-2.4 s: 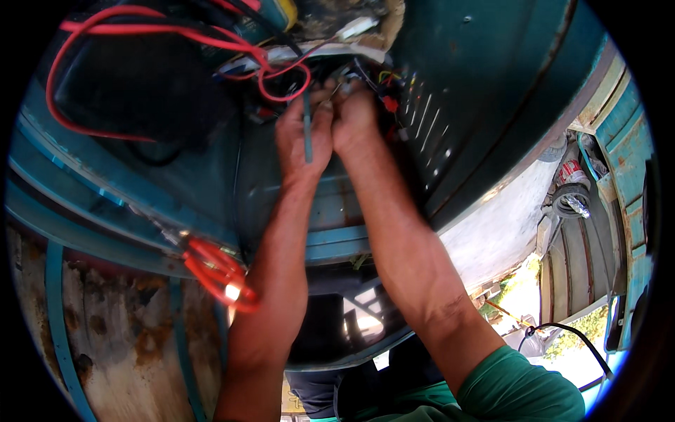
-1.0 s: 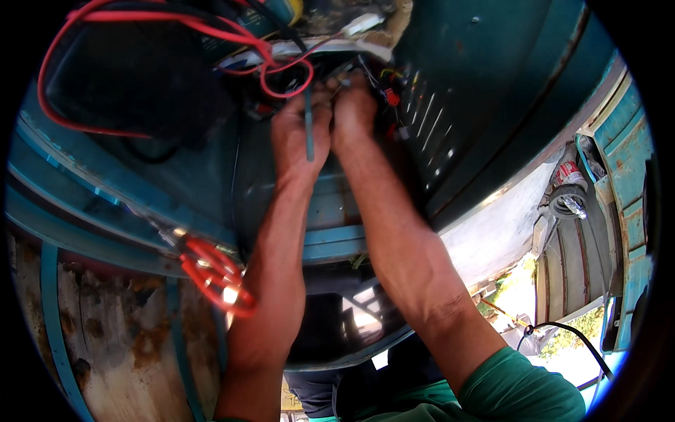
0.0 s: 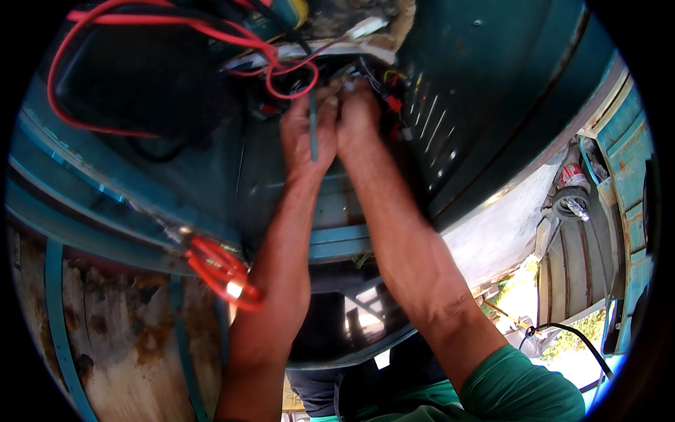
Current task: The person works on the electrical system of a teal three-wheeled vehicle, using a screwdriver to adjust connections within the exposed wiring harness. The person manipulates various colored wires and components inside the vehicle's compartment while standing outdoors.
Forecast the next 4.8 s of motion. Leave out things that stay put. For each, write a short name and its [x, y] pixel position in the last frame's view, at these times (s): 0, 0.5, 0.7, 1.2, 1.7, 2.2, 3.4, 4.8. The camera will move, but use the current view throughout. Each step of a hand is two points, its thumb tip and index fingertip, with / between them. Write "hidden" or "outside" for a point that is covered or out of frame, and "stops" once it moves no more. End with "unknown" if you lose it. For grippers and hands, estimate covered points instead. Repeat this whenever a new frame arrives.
left hand: [332, 102]/[332, 89] [328, 108]/[331, 99] [327, 107]/[330, 99] [327, 110]/[330, 99] [324, 111]/[328, 102] [326, 109]/[329, 98] [327, 103]/[326, 91] [328, 101]/[325, 86]
right hand: [361, 78]/[342, 78] [367, 75]/[345, 77] [367, 73]/[345, 77] [364, 73]/[347, 77] [361, 74]/[344, 77] [360, 74]/[342, 76] [354, 73]/[335, 72] [346, 74]/[333, 78]

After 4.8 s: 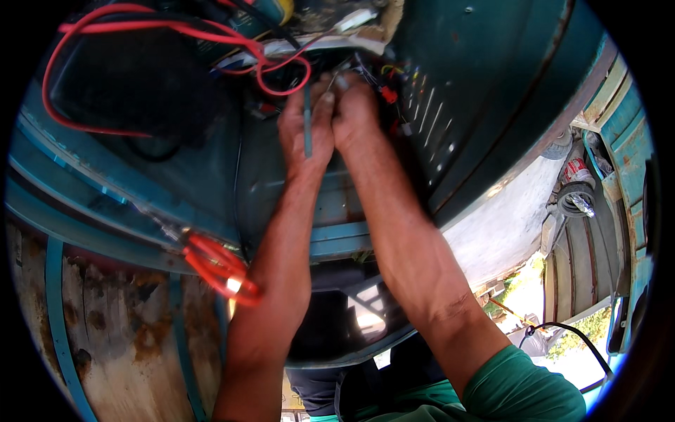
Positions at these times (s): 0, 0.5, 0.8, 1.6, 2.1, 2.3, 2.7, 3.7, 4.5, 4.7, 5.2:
left hand: [327, 97]/[324, 83] [322, 97]/[322, 90] [322, 103]/[323, 94] [322, 104]/[324, 96] [324, 101]/[325, 89] [324, 100]/[324, 89] [328, 98]/[325, 85] [323, 105]/[324, 94] stops
right hand: [345, 70]/[332, 75] [350, 70]/[340, 70] [355, 70]/[341, 72] [351, 70]/[342, 75] [350, 69]/[341, 69] [350, 72]/[339, 72] [348, 73]/[335, 74] [355, 70]/[343, 72] stops

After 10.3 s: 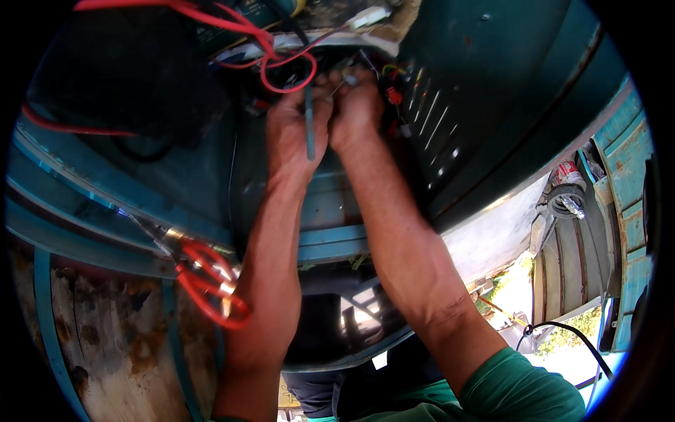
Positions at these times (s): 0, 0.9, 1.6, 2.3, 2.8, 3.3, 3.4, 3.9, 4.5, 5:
small thin screwdriver: [335, 90] [335, 90] [333, 89] [322, 80] [321, 79] [325, 76] [333, 76] [329, 71] stops
small grey wire connector: [350, 79] [349, 78] [346, 78] [334, 74] [337, 82] [352, 83] [355, 82] [349, 81] stops
left hand: [324, 103]/[328, 94] [327, 100]/[328, 94] [326, 97]/[328, 91] [320, 89]/[320, 82] [318, 90]/[317, 86] [337, 89]/[337, 86] [340, 89]/[341, 87] [341, 81]/[343, 82] [331, 80]/[336, 85] [337, 82]/[337, 83]
right hand: [360, 68]/[344, 71] [359, 68]/[341, 72] [359, 69]/[343, 71] [341, 71]/[332, 67] [342, 77]/[336, 73] [363, 84]/[355, 80] [363, 87]/[356, 81] [356, 87]/[345, 79] [354, 84]/[344, 77] [355, 80]/[342, 78]

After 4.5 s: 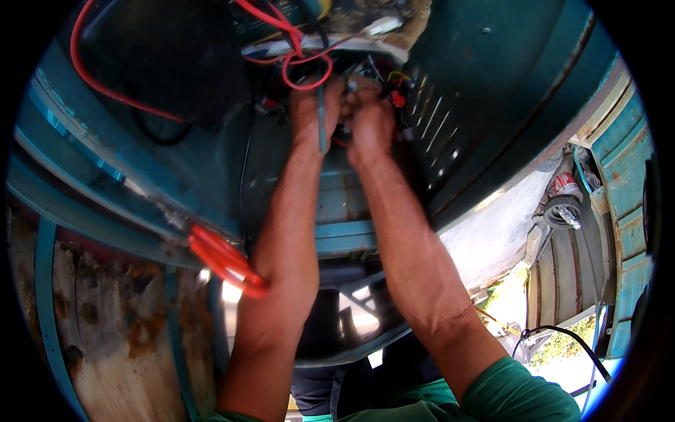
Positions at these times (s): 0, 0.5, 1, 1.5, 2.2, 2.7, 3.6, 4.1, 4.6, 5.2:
small thin screwdriver: [339, 75] [337, 73] hidden hidden hidden hidden hidden [345, 90] stops
left hand: [339, 84]/[343, 89] [345, 85]/[345, 87] [344, 84]/[344, 86] [342, 82]/[345, 84] [352, 74]/[351, 77] [355, 78]/[351, 79] [345, 73]/[352, 79] [337, 102]/[344, 98] stops
right hand: [360, 88]/[351, 82] [362, 85]/[349, 83] [366, 88]/[353, 83] [369, 80]/[367, 74] [364, 88]/[364, 75] [365, 90]/[367, 80] [368, 88]/[363, 76] [360, 84]/[359, 74] [359, 83]/[358, 73] [354, 87]/[354, 77]

